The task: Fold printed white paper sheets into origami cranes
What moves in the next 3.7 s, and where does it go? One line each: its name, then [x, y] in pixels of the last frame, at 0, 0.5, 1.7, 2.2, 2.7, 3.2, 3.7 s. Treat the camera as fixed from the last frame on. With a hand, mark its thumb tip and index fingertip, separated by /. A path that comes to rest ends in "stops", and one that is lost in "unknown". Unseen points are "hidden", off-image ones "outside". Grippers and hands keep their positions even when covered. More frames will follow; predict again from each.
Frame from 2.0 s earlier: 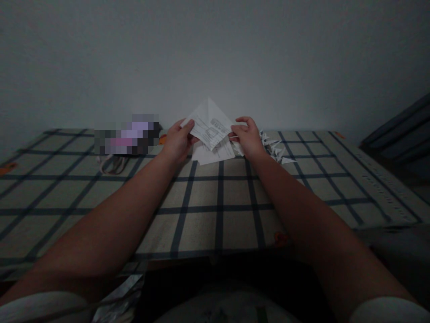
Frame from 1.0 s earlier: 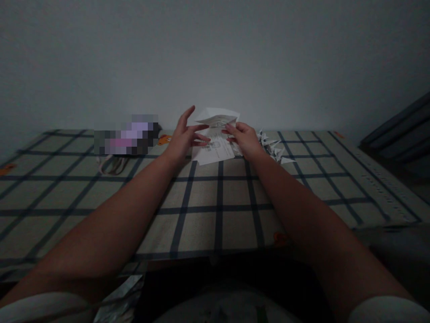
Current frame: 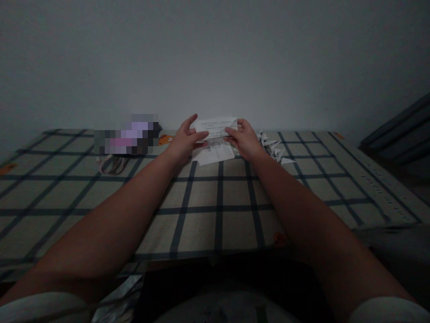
printed white paper sheet: [216, 129] [218, 136] [220, 137] [221, 135] [217, 140] [214, 143] [213, 136]
left hand: [207, 134]/[201, 118] [212, 137]/[211, 137] [216, 145]/[213, 149] [215, 147]/[215, 146] [215, 145]/[211, 150] [216, 145]/[214, 150] [212, 138]/[208, 146]
right hand: [224, 126]/[230, 124] [222, 129]/[225, 130] [228, 121]/[228, 127] [229, 120]/[230, 126] [223, 126]/[226, 128] [219, 128]/[221, 130] [212, 139]/[216, 140]

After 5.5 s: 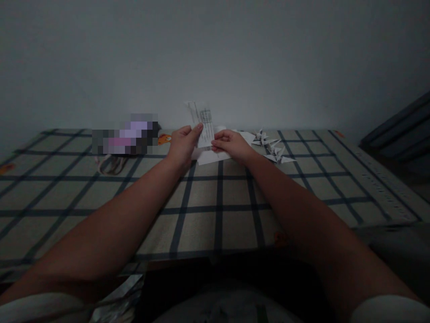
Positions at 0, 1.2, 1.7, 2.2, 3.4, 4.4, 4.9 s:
printed white paper sheet: [204, 125] [211, 132] [203, 126] [205, 130] [215, 137] [211, 138] [218, 142]
left hand: [205, 124]/[204, 134] [212, 131]/[210, 139] [204, 126]/[206, 131] [207, 133]/[207, 134] [213, 136]/[209, 141] [208, 128]/[206, 128] [212, 135]/[210, 137]
right hand: [210, 141]/[214, 139] [212, 131]/[217, 140] [213, 143]/[216, 134] [212, 140]/[212, 139] [219, 129]/[218, 132] [215, 131]/[219, 137] [217, 130]/[223, 134]

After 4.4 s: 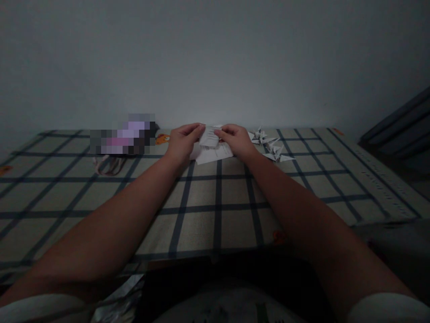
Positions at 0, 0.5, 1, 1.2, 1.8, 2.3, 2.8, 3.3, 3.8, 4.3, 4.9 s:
left hand: [206, 127]/[204, 127] [211, 134]/[208, 137] [208, 132]/[206, 134] [206, 131]/[204, 134] [208, 133]/[208, 135] [207, 131]/[207, 132] [209, 132]/[207, 134] [207, 137]/[207, 141] [206, 133]/[208, 137] [205, 130]/[207, 127] [210, 136]/[213, 129]
right hand: [213, 131]/[217, 137] [215, 129]/[222, 133] [216, 128]/[217, 131] [215, 130]/[217, 133] [214, 137]/[215, 138] [213, 133]/[217, 137] [211, 134]/[213, 138] [212, 140]/[215, 143] [215, 133]/[218, 135] [219, 132]/[218, 127] [219, 133]/[216, 131]

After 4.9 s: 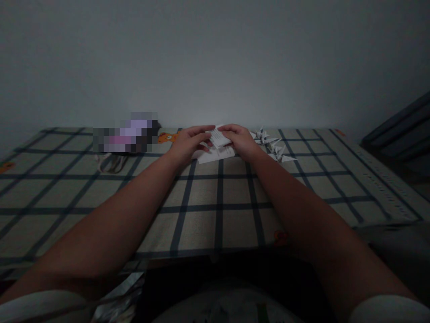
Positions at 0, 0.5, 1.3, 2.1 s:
printed white paper sheet: [220, 137] [219, 137] [210, 132] [210, 127]
left hand: [212, 135]/[215, 129] [212, 139]/[216, 129] [207, 130]/[201, 121] [202, 126]/[202, 128]
right hand: [221, 133]/[218, 130] [221, 132]/[219, 129] [217, 132]/[216, 136] [228, 127]/[232, 129]

